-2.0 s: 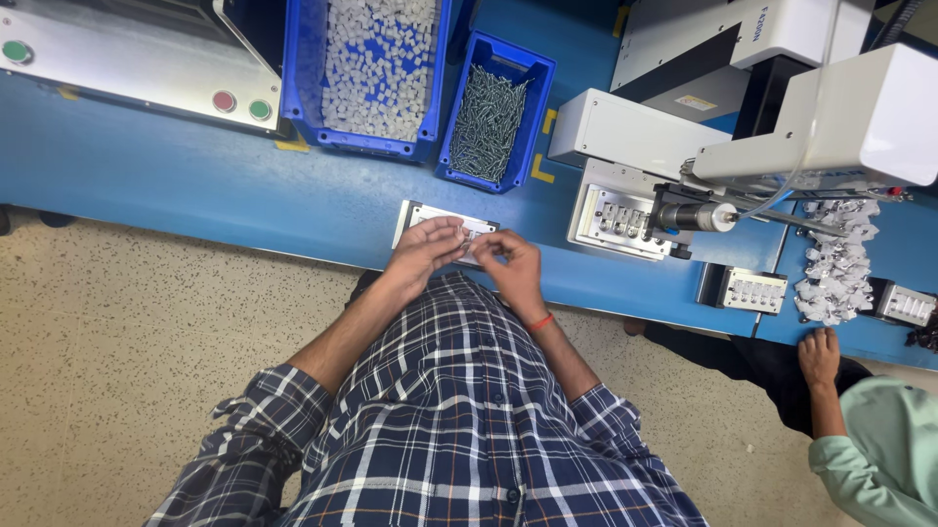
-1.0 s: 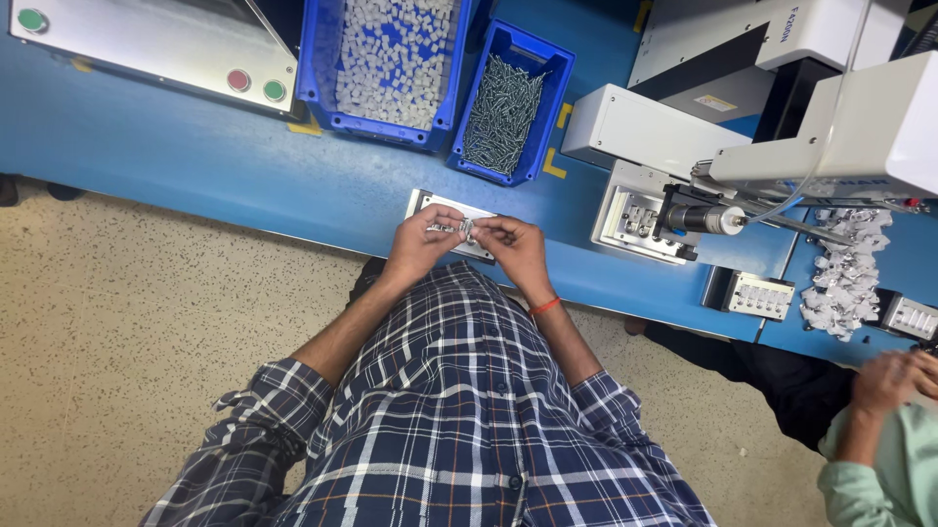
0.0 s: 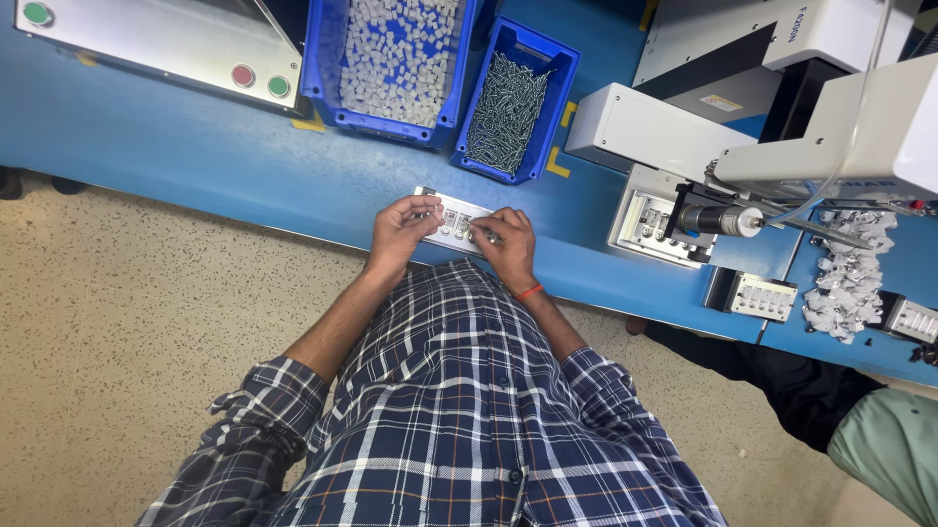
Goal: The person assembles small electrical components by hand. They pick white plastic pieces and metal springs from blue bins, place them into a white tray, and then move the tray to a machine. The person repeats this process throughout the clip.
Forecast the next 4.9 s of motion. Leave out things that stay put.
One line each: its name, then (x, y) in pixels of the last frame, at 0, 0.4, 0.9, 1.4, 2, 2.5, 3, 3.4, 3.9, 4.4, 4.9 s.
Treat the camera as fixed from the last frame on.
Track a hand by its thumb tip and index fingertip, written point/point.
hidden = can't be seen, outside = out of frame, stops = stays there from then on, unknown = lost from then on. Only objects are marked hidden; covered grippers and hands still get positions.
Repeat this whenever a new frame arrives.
handful of white plastic pieces: hidden hidden hidden hidden hidden hidden hidden (400, 101) (386, 74) (449, 189) (475, 241)
small bunch of metal springs: (422, 215) (432, 221) (455, 223) (458, 222) (454, 231) hidden hidden hidden hidden hidden hidden
left hand: (439, 217)/(439, 203) (447, 225)/(442, 205) (456, 229)/(454, 213) (417, 213)/(416, 200) (437, 232)/(438, 208) (404, 207)/(407, 189) (411, 115)/(422, 98) (437, 113)/(428, 99) (381, 34)/(411, 57) (450, 161)/(451, 194) (479, 216)/(467, 256)
right hand: (473, 230)/(475, 223) (466, 226)/(468, 218) (463, 230)/(462, 220) (455, 225)/(456, 217) (445, 237)/(444, 224) (440, 220)/(441, 214) (440, 223)/(463, 207) (473, 255)/(491, 252) (488, 254)/(497, 251) (485, 228)/(490, 212) (481, 243)/(484, 219)

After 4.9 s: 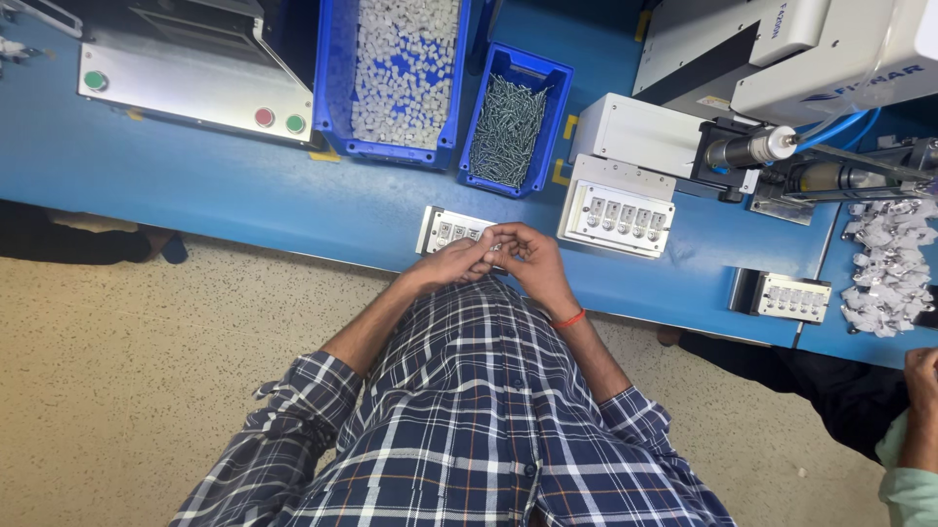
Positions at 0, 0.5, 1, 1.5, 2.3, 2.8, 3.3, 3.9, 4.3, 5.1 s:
handful of white plastic pieces: (484, 255) (437, 242) (423, 239) (421, 236) hidden hidden hidden (420, 229) hidden hidden
left hand: (486, 230)/(477, 269) (440, 231)/(449, 234) (435, 231)/(442, 227) (440, 228)/(444, 223) (443, 219)/(446, 228) (447, 224)/(435, 231) stops
right hand: (488, 255)/(490, 232) (511, 253)/(512, 240) (505, 249)/(505, 237) (503, 243)/(501, 235) (499, 241)/(496, 234) stops

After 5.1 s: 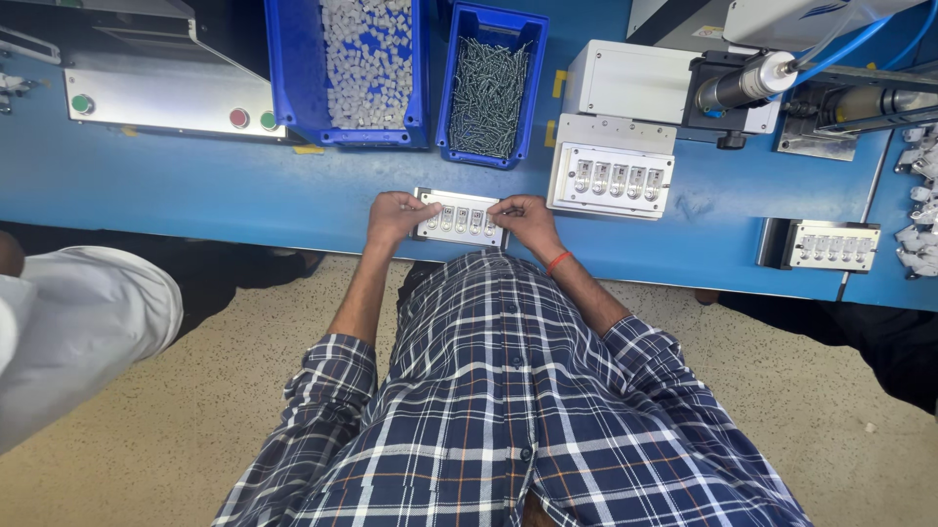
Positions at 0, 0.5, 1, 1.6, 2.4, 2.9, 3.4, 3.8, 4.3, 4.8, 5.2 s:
handful of metal springs: hidden hidden hidden hidden hidden hidden hidden hidden (491, 106) (489, 114) (482, 124)
left hand: (441, 206)/(430, 212) (445, 204)/(428, 212) (452, 201)/(432, 204) (451, 200)/(427, 198) (410, 199)/(412, 202) (386, 221)/(398, 198) (320, 117)/(328, 89) (510, 147)/(514, 118) (505, 118)/(508, 98) (492, 86)/(498, 78) (495, 94)/(489, 87)
right hand: (489, 217)/(487, 211) (490, 217)/(488, 211) (499, 214)/(493, 207) (493, 215)/(491, 209) (506, 225)/(503, 214) (530, 239)/(524, 226) (543, 246)/(537, 232) (552, 251)/(551, 236) (594, 295)/(599, 281) (636, 273)/(636, 257) (652, 266)/(645, 248)

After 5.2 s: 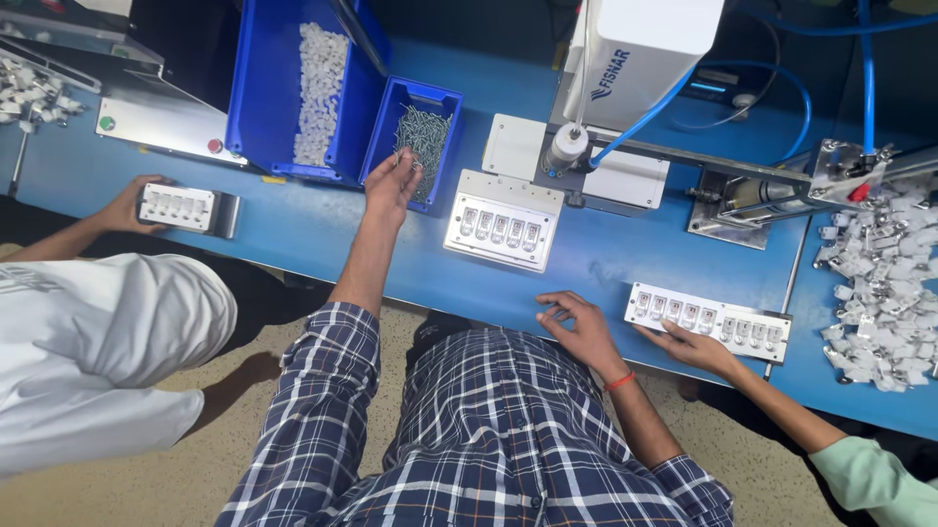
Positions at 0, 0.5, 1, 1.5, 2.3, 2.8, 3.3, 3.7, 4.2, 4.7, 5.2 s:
handful of metal springs: (402, 171) (408, 166) (408, 174) (426, 209) (468, 262) (472, 255) (469, 263) (465, 254) (461, 252) (475, 255) (479, 248)
left hand: (412, 148)/(412, 143) (422, 152)/(420, 139) (422, 153)/(421, 146) (436, 200)/(441, 189) (477, 262)/(489, 258) (481, 256)/(490, 254) (484, 267)/(490, 268) (477, 253)/(491, 251) (474, 246)/(485, 247) (483, 248)/(496, 247) (494, 247)/(504, 246)
right hand: (541, 317)/(539, 300) (518, 293)/(519, 275) (494, 283)/(496, 265) (465, 249)/(470, 234) (482, 258)/(486, 249) (495, 263)/(492, 256) (506, 260)/(500, 258) (542, 238)/(547, 231) (534, 235)/(537, 229) (490, 261)/(491, 248) (515, 255)/(510, 258)

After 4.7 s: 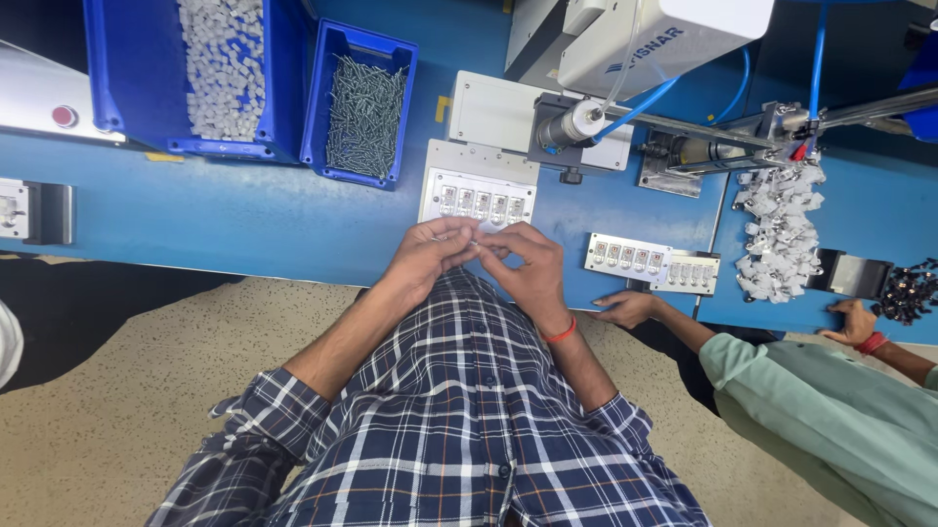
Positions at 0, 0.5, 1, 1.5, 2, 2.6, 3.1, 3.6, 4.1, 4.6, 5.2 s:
handful of metal springs: (457, 237) (461, 230) (447, 226) (458, 232) (446, 232) (430, 238) (436, 239) (442, 241) (501, 210) (475, 211) (485, 215)
left hand: (467, 229)/(477, 226) (478, 227)/(487, 225) (450, 222)/(460, 215) (461, 227)/(472, 224) (455, 227)/(469, 218) (447, 230)/(457, 215) (453, 231)/(460, 215) (459, 234)/(467, 213) (445, 232)/(452, 225) (432, 229)/(448, 209) (417, 223)/(425, 207)
right hand: (484, 246)/(485, 233) (501, 233)/(496, 237) (509, 212)/(513, 201) (489, 231)/(489, 211) (491, 208)/(492, 201) (495, 204)/(496, 200) (489, 200)/(491, 199) (470, 237)/(466, 220) (479, 208)/(481, 197) (459, 218)/(457, 196) (463, 215)/(467, 205)

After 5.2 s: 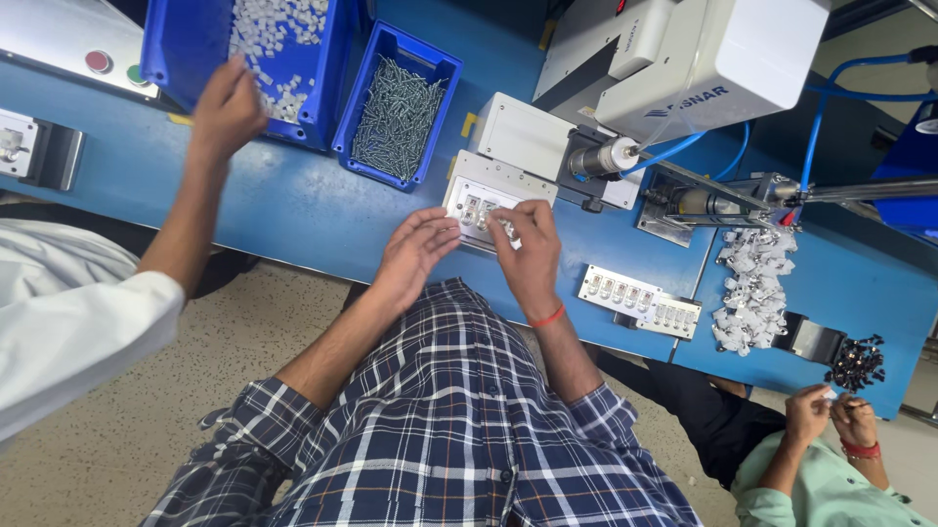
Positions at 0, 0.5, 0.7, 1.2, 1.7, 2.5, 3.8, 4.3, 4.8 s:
white five-slot tray: (498, 215) (498, 215) (498, 215) (498, 215) (446, 206) (363, 181) stops
white five-slot tray: (620, 293) (620, 293) (620, 293) (620, 293) (620, 293) (620, 293) (492, 220) stops
left hand: (436, 226)/(445, 213) (408, 238)/(413, 230) (393, 208)/(394, 206) (368, 159)/(370, 158) (338, 195)/(352, 219) (348, 262)/(356, 255) (447, 274)/(458, 222) (445, 279)/(443, 246) (355, 234)/(355, 226)
right hand: (485, 225)/(491, 216) (473, 205)/(480, 203) (476, 206)/(483, 205) (477, 248)/(492, 191) (442, 240)/(446, 179) (531, 287)/(545, 287) (483, 257)/(501, 189) (640, 143)/(660, 116) (608, 208)/(608, 188)

